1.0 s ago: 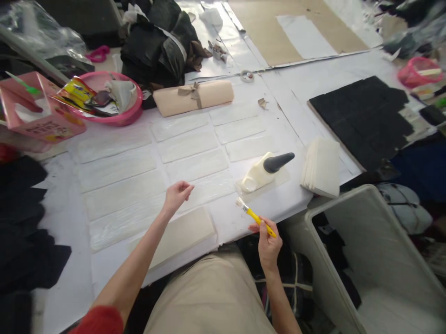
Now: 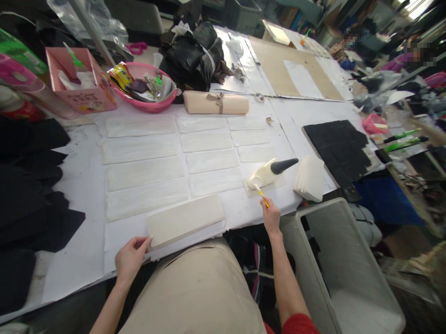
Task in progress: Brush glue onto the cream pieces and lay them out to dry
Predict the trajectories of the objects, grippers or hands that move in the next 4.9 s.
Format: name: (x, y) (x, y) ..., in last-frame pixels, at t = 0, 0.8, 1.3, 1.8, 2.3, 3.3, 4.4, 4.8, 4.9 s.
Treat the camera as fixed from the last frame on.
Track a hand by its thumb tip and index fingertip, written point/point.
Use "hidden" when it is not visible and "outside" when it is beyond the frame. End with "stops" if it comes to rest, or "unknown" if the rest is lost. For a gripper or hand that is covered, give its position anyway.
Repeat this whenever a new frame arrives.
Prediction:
yellow-handled glue brush: (263, 197) (176, 233) (188, 225) (177, 221) (189, 215) (159, 250) (181, 238) (167, 237) (174, 232)
right hand: (262, 201)/(260, 197) (185, 230)/(184, 229) (196, 226)/(196, 222) (179, 222)/(181, 220) (194, 215)/(196, 214) (160, 258)/(156, 257) (186, 238)/(186, 237) (176, 235)/(176, 233) (182, 231)/(181, 229)

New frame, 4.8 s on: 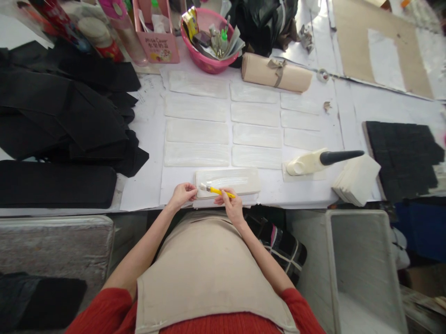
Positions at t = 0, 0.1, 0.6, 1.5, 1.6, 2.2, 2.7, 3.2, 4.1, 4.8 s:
yellow-handled glue brush: (217, 191) (222, 189) (240, 193) (273, 199) (275, 198) (250, 187) (261, 180) (220, 194) (322, 180) (311, 165)
right hand: (226, 192)/(223, 190) (230, 190)/(227, 189) (249, 197)/(246, 194) (276, 201)/(273, 198) (277, 201)/(275, 198) (264, 190)/(260, 189) (269, 184)/(265, 182) (225, 195)/(222, 193) (329, 179)/(323, 179) (315, 171)/(319, 167)

